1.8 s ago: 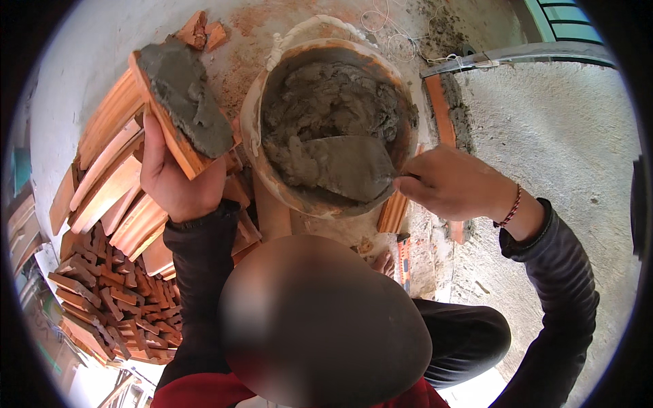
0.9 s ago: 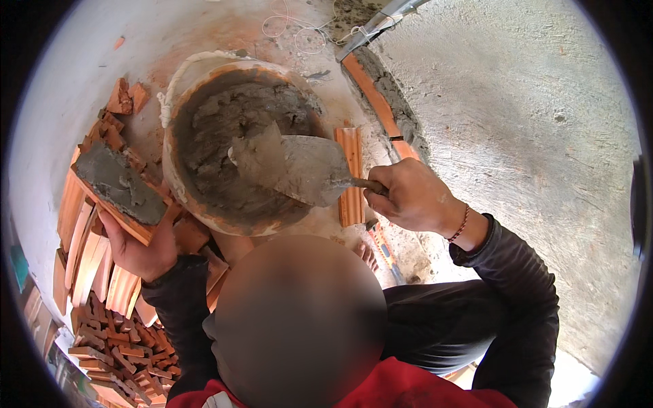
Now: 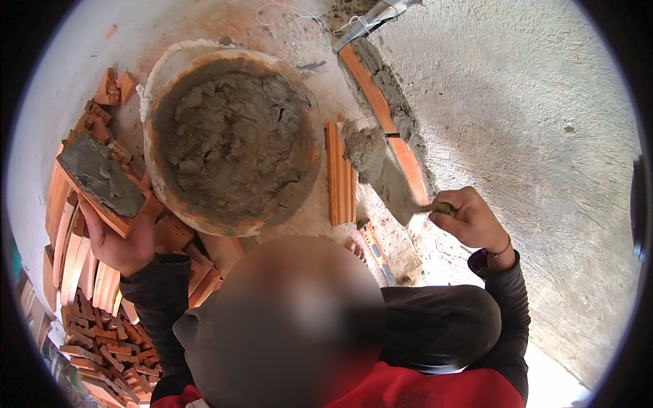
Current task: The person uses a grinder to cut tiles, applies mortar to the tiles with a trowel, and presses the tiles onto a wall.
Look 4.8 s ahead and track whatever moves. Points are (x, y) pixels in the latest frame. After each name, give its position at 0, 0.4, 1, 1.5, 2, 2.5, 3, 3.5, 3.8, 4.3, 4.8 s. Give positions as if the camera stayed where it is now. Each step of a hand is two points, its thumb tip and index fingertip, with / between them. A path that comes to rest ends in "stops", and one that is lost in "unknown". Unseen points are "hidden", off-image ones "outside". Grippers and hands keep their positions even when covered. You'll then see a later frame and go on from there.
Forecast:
steel trowel with wooden handle: (396, 194) (410, 149) (405, 131) (386, 158) (386, 127) (401, 140) (401, 143) (398, 141) (389, 149) (383, 138) (390, 135)
right hand: (432, 220)/(438, 218) (433, 173)/(436, 179) (411, 162)/(413, 162) (405, 192)/(412, 188) (410, 154)/(417, 159) (411, 159)/(409, 170) (411, 171)/(408, 178) (406, 164)/(404, 176) (399, 177)/(400, 189) (392, 163)/(391, 176) (396, 163)/(392, 179)

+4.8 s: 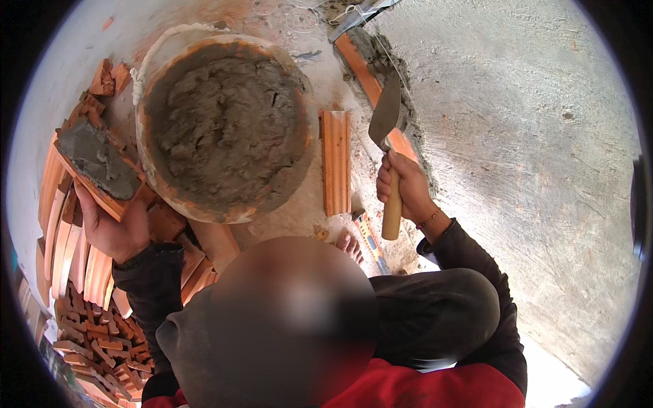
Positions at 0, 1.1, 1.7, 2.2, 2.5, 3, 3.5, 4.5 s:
steel trowel with wooden handle: (384, 122) (272, 133) (289, 100) (289, 36) (241, 1) (265, 49) (200, 63) (227, 72)
terracotta tile coated with mortar: (97, 163) (103, 163) (106, 156) (102, 108) (78, 100) (64, 146) (33, 243) (26, 233)
bucket of mortar: (228, 126) (228, 126) (228, 126) (220, 125) (184, 95) stops
left hand: (80, 192)/(87, 155) (86, 188)/(91, 152) (85, 180)/(92, 143) (71, 119)/(88, 87) (48, 113)/(62, 82) (46, 172)/(49, 131) unknown
right hand: (391, 151)/(386, 167) (326, 124)/(336, 117) (351, 120)/(352, 100) (306, 98)/(303, 89) (257, 41)/(256, 39) (311, 20)/(319, 2) (237, 49)/(248, 43) (257, 52)/(277, 38)

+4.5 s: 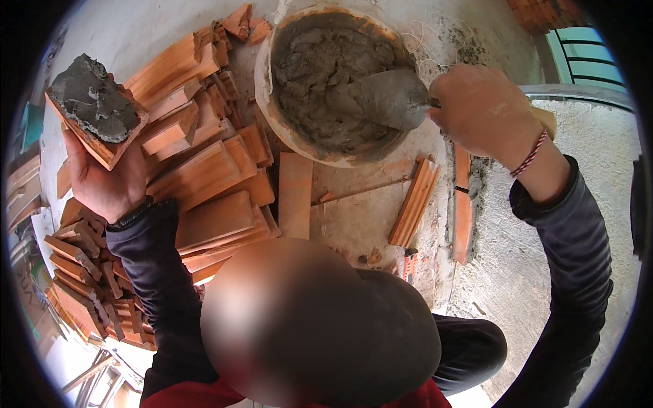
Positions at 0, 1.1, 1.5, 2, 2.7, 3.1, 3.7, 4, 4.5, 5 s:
steel trowel with wooden handle: (402, 100) (426, 198) (464, 176) (451, 150) (460, 163) (459, 175) (470, 176) (467, 178) (456, 194) (454, 165)
left hand: (67, 128)/(80, 92) (73, 115)/(86, 87) (71, 116)/(85, 91) (70, 116)/(83, 90) (72, 111)/(84, 87) stops
right hand: (436, 103)/(449, 99) (457, 236)/(465, 242) (473, 206)/(475, 212) (454, 178)/(454, 186) (459, 186)/(456, 197) (452, 200)/(457, 203) (461, 200)/(463, 201) (457, 211)/(465, 215) (474, 225)/(472, 229) (459, 192)/(456, 201)

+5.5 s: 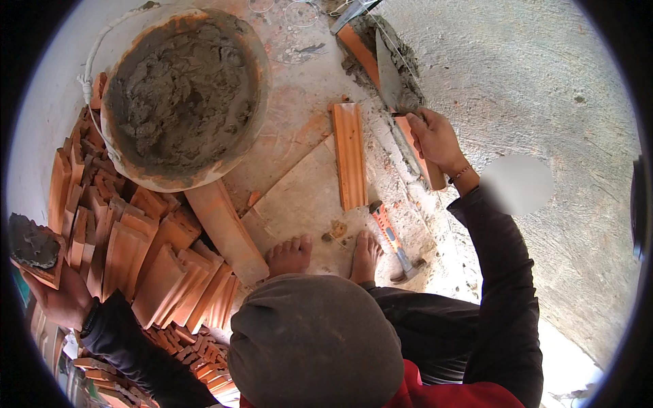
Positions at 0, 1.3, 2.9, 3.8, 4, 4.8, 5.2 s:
steel trowel with wooden handle: (392, 90) (405, 174) (336, 202) (339, 206) (341, 207) (350, 201) (353, 197)
terracotta tile coated with mortar: (36, 248) (35, 247) (355, 65) (369, 52) (371, 51) (374, 44) (370, 42)
left hand: (27, 271)/(25, 243) (26, 267)/(24, 241) (368, 61)/(349, 42) (380, 49)/(354, 32) (382, 47)/(362, 33) (385, 38)/(372, 29) (385, 37)/(373, 30)
right hand: (408, 116)/(409, 127) (439, 189)/(443, 199) (367, 245)/(360, 229) (370, 249)/(364, 234) (373, 248)/(366, 233) (379, 244)/(371, 231) (383, 240)/(378, 229)

